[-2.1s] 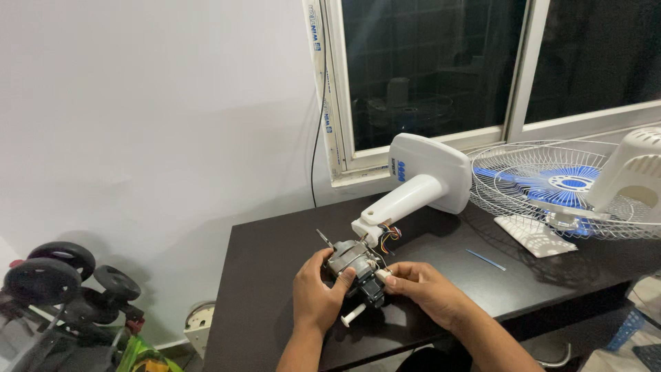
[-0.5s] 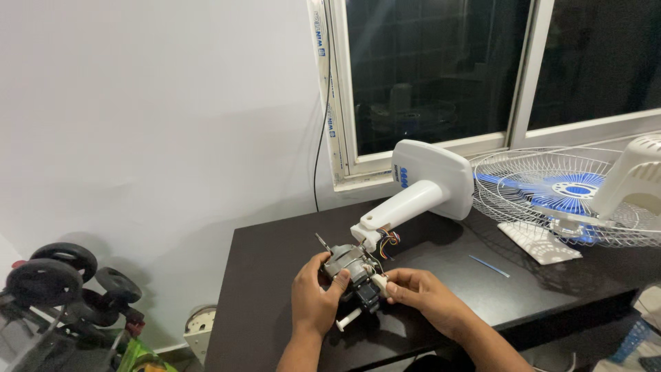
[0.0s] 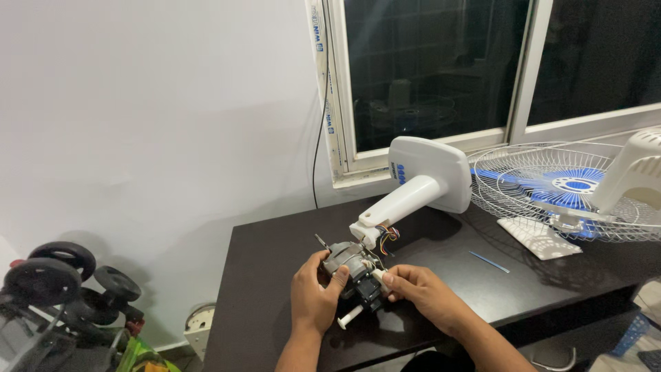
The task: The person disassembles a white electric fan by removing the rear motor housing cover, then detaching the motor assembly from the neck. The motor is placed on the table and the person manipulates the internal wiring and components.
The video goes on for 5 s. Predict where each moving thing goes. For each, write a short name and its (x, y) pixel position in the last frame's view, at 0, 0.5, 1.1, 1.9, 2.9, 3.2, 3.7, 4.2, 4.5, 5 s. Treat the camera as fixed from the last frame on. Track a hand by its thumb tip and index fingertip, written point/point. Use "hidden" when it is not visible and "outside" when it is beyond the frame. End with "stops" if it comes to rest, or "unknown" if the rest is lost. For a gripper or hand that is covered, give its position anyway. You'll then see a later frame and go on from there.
thin blue tool: (490, 261) (490, 261) (490, 261) (490, 261) (490, 261) (490, 261) (482, 259) (475, 257) (431, 302) (422, 278)
left hand: (349, 263)/(332, 257) (352, 270)/(334, 259) (352, 268)/(333, 256) (352, 263)/(332, 255) (346, 261)/(329, 248) (346, 260)/(336, 251) (346, 260)/(351, 259) (344, 260)/(349, 257) (344, 261)/(348, 260) (344, 260)/(344, 262)
right hand: (384, 275)/(384, 291) (381, 279)/(383, 292) (386, 290)/(378, 289) (387, 273)/(386, 290) (384, 286)/(378, 293) (390, 300)/(381, 308) (479, 251)/(487, 238) (481, 260)/(487, 259) (430, 295)/(423, 276) (429, 287)/(432, 266)

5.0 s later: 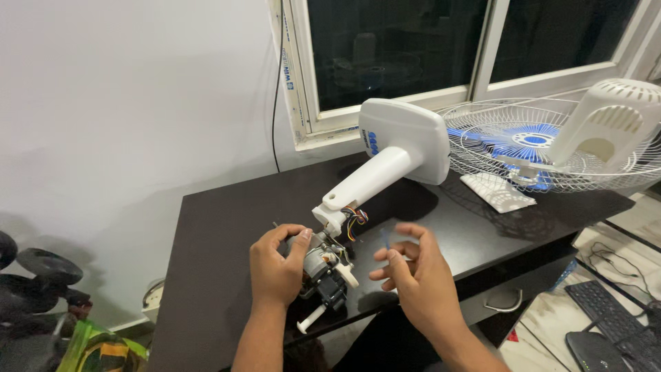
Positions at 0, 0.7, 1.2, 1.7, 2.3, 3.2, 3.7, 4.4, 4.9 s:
thin blue tool: (387, 246) (357, 262) (349, 262) (353, 261) (350, 261) stops
right hand: (395, 255)/(397, 233) (359, 266)/(363, 257) (363, 272)/(355, 265) (364, 260)/(358, 260) (365, 259)/(357, 257) (363, 258)/(353, 257) (356, 254)/(353, 262) stops

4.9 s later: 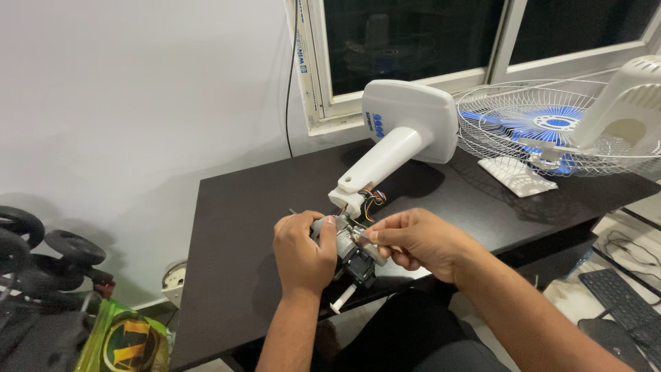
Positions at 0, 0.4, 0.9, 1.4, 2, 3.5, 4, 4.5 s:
thin blue tool: (367, 239) (366, 236) (363, 235) hidden hidden hidden hidden (379, 258)
right hand: (370, 235)/(368, 245) (370, 232)/(366, 243) (365, 232)/(367, 242) (365, 238)/(366, 243) (365, 242)/(369, 238) (365, 246)/(363, 237) (367, 245)/(370, 236) (380, 262)/(380, 254)

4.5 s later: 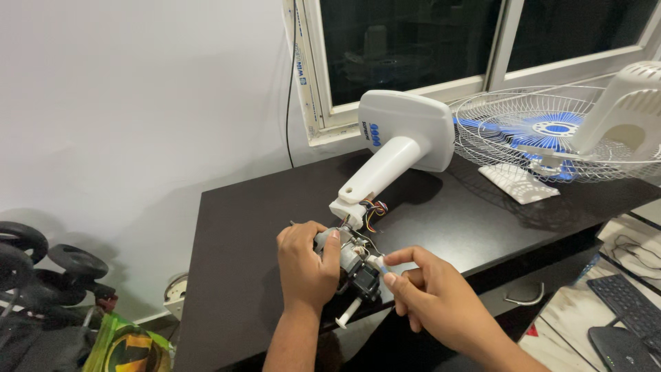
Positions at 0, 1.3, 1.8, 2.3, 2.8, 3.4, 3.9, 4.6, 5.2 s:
thin blue tool: (384, 271) (380, 276) (376, 276) (373, 274) (372, 272) (374, 273) (366, 280) stops
right hand: (385, 275)/(385, 267) (388, 275)/(387, 285) (382, 273)/(383, 286) (379, 276)/(380, 288) (375, 277)/(378, 291) (377, 279)/(379, 289) (374, 283)/(378, 295) stops

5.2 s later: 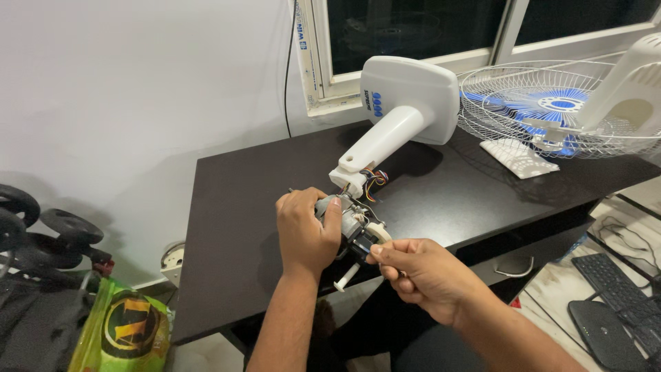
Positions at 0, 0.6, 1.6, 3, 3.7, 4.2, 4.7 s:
thin blue tool: (367, 249) (363, 247) hidden (400, 242) (402, 256) (412, 246) (417, 244)
left hand: (336, 201)/(330, 211) (336, 200)/(330, 208) (334, 201)/(329, 210) (321, 192)/(325, 195) (323, 194)/(323, 197) (353, 208)/(331, 192) (383, 231)/(335, 198)
right hand: (376, 248)/(374, 261) (369, 251)/(376, 266) (371, 265)/(383, 259) (405, 247)/(398, 246) (402, 262)/(401, 238) (416, 251)/(404, 227) (417, 243)/(408, 241)

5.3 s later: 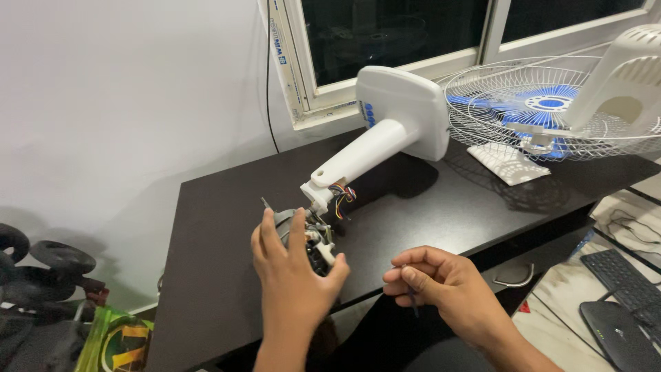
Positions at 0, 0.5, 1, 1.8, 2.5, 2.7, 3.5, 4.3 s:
white fan stand with exposed motor: (345, 164) (378, 181) (362, 210) (354, 208) stops
thin blue tool: (412, 295) (381, 273) (340, 275) (271, 278) (273, 274) (271, 275) (269, 276) hidden
left hand: (341, 259)/(299, 211) (308, 284)/(293, 220) (256, 291)/(268, 236) (253, 290)/(253, 263) (255, 287)/(257, 265) (256, 286)/(258, 265) (259, 286)/(260, 263) (255, 291)/(254, 253)
right hand: (407, 268)/(395, 264) (380, 269)/(372, 269) (301, 276)/(289, 270) (282, 276)/(275, 276) (283, 266)/(274, 282) (283, 265)/(272, 279) (279, 270)/(271, 293) (276, 273)/(276, 288)

